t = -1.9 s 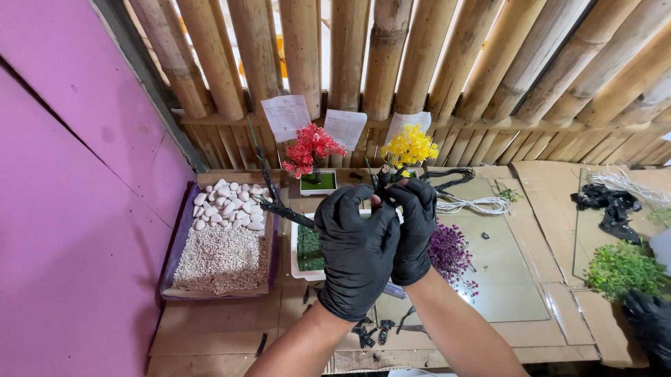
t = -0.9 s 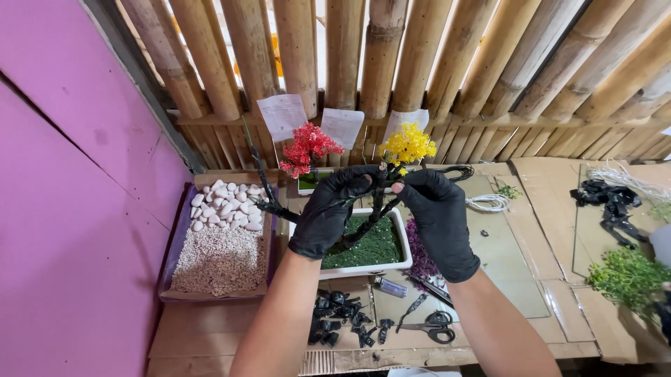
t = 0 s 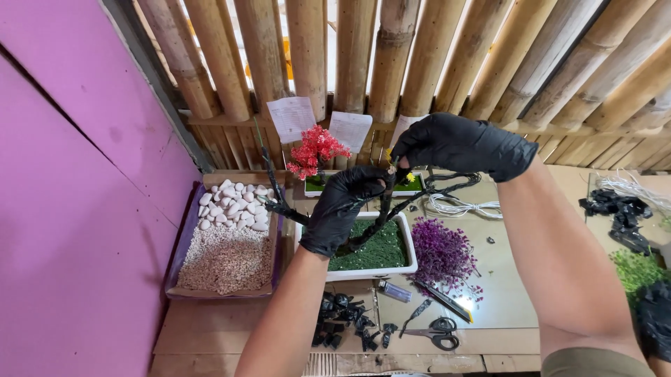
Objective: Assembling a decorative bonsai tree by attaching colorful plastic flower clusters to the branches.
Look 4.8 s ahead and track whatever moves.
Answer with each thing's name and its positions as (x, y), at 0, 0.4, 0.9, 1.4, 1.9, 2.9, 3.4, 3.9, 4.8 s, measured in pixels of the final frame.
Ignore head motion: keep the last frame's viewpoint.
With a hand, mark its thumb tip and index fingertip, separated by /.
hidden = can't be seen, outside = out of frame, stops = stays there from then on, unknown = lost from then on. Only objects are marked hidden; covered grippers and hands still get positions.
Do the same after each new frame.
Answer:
black plastic strip: (391, 176) (390, 179) (385, 177) (388, 177) (379, 181) (381, 182) (384, 177) (385, 176) (380, 184)
left hand: (382, 184)/(386, 172) (386, 182)/(389, 170) (386, 182)/(383, 171) (381, 177)/(378, 172) (373, 178)/(372, 174) (377, 181)/(379, 182) (373, 173)/(376, 168) (381, 163)/(382, 159) (368, 188)/(371, 184)
right hand: (403, 164)/(393, 162) (392, 171)/(379, 169) (381, 175)/(371, 162) (389, 158)/(384, 157) (381, 173)/(375, 172) (385, 170)/(373, 162) (396, 164)/(393, 155) (386, 174)/(386, 167) (380, 181)/(378, 178)

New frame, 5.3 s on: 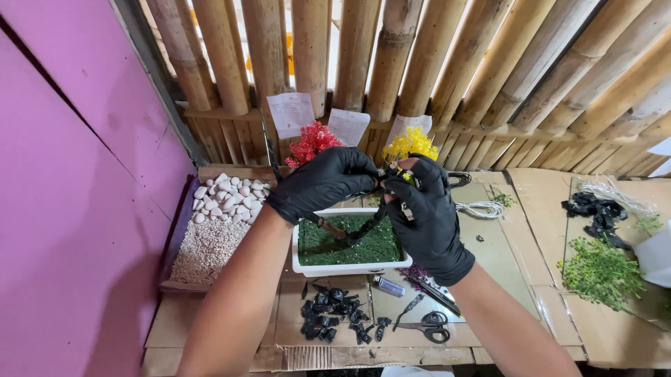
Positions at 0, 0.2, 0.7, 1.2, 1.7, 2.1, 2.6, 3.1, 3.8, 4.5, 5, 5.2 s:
purple lighter: (389, 285) (389, 285) (389, 285) (389, 285) (389, 285) (389, 285) (389, 285) (389, 285) (384, 283) (424, 240) (441, 201) (437, 200)
black plastic strip: (384, 183) (389, 183) (389, 186) (390, 185) (389, 187) (392, 185) (396, 181) (401, 179) (392, 174) stops
left hand: (376, 182)/(382, 178) (382, 183)/(387, 179) (378, 177)/(386, 184) (383, 178)/(385, 183) (391, 169)/(382, 185) (394, 172)/(386, 181) (397, 182)/(402, 174) (397, 179)/(399, 172) (391, 181)/(395, 167) (392, 179)/(392, 169) stops
right hand: (389, 193)/(385, 183) (377, 202)/(389, 181) (373, 192)/(394, 178) (389, 186)/(396, 179) (376, 191)/(396, 175) (387, 187)/(398, 180) (395, 187)/(403, 185) (411, 179)/(416, 177) (388, 286)/(383, 275) (422, 233)/(410, 247) (425, 196)/(429, 191) (417, 196)/(426, 187)

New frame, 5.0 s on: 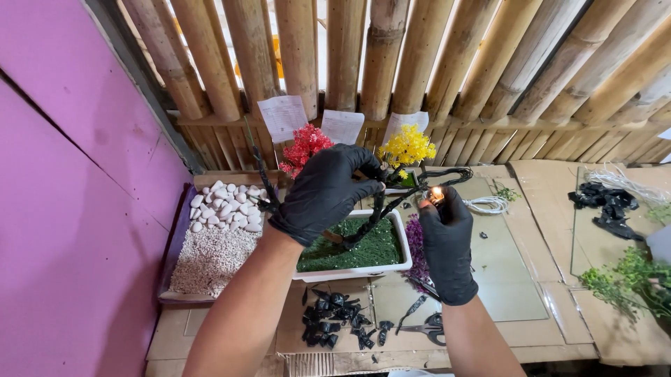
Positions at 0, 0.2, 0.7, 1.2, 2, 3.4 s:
purple lighter: (437, 203) (433, 202) (413, 205) (407, 203) (396, 240) (426, 212)
right hand: (420, 199)/(425, 192) (413, 198)/(422, 189) (401, 207)/(409, 198) (395, 207)/(402, 201) (379, 234)/(398, 205) (399, 221)/(416, 179)

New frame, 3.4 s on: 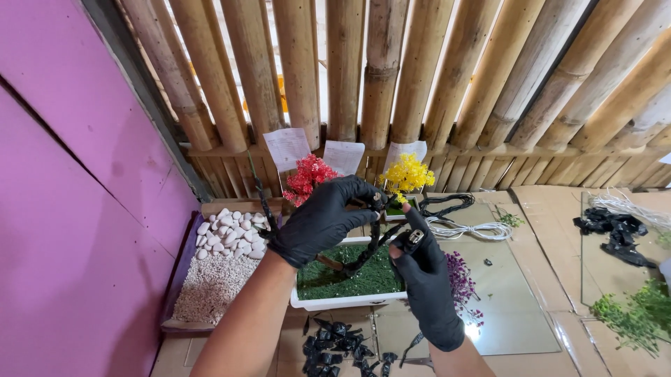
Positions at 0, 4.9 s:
purple lighter: (414, 239) (400, 194)
left hand: (377, 215)/(384, 197) (300, 363)/(306, 351)
right hand: (392, 248)/(408, 206) (386, 210)/(381, 207)

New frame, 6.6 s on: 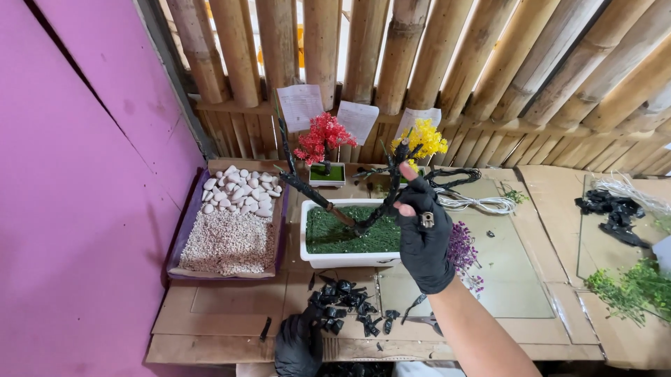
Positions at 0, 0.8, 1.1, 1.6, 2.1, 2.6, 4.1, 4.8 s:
purple lighter: (427, 221) (401, 279) (388, 279) (388, 281) (400, 285) stops
black plastic strip: hidden hidden hidden hidden hidden hidden (312, 302) (355, 307)
left hand: (313, 325)/(312, 306) (328, 326)/(313, 293) (328, 326)/(305, 292) (326, 326)/(294, 294) (263, 331)/(263, 313) (305, 322)/(302, 315) (305, 314)/(306, 313) (351, 307)/(353, 305)
right hand: (408, 205)/(400, 213) (400, 285)/(401, 264) (394, 286)/(389, 266) (396, 288)/(395, 273) (427, 301)/(418, 293) (379, 323)/(371, 312) (384, 321)/(375, 311) (360, 316)/(358, 311)

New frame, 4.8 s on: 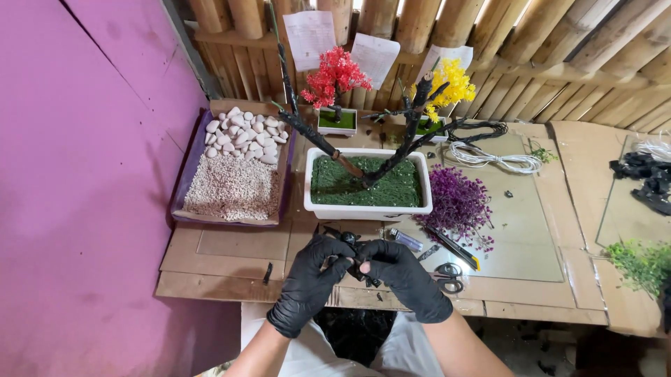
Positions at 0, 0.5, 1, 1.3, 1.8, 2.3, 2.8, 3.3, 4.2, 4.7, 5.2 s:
black plastic strip: (355, 259) (357, 250) (363, 254) (361, 255) (366, 255) (367, 259) (363, 246) (395, 224) (441, 145) (413, 91) (423, 107)
left hand: (350, 259)/(352, 257) (335, 249)/(343, 237) (362, 258)/(367, 255) (358, 264)/(363, 257) (357, 252)/(362, 242) (348, 240)/(352, 234) (329, 219)/(334, 219) (360, 196)/(363, 185) (444, 142)/(447, 123) (392, 72)/(397, 66) (407, 98)/(411, 93)
right hand: (360, 267)/(359, 262) (374, 263)/(369, 262) (364, 264)/(360, 268) (373, 262)/(358, 249) (373, 265)/(370, 244) (381, 278)/(373, 273) (392, 274)/(394, 281) (428, 251)/(429, 263) (429, 153)/(435, 144) (425, 107)/(438, 97) (435, 113)/(444, 111)

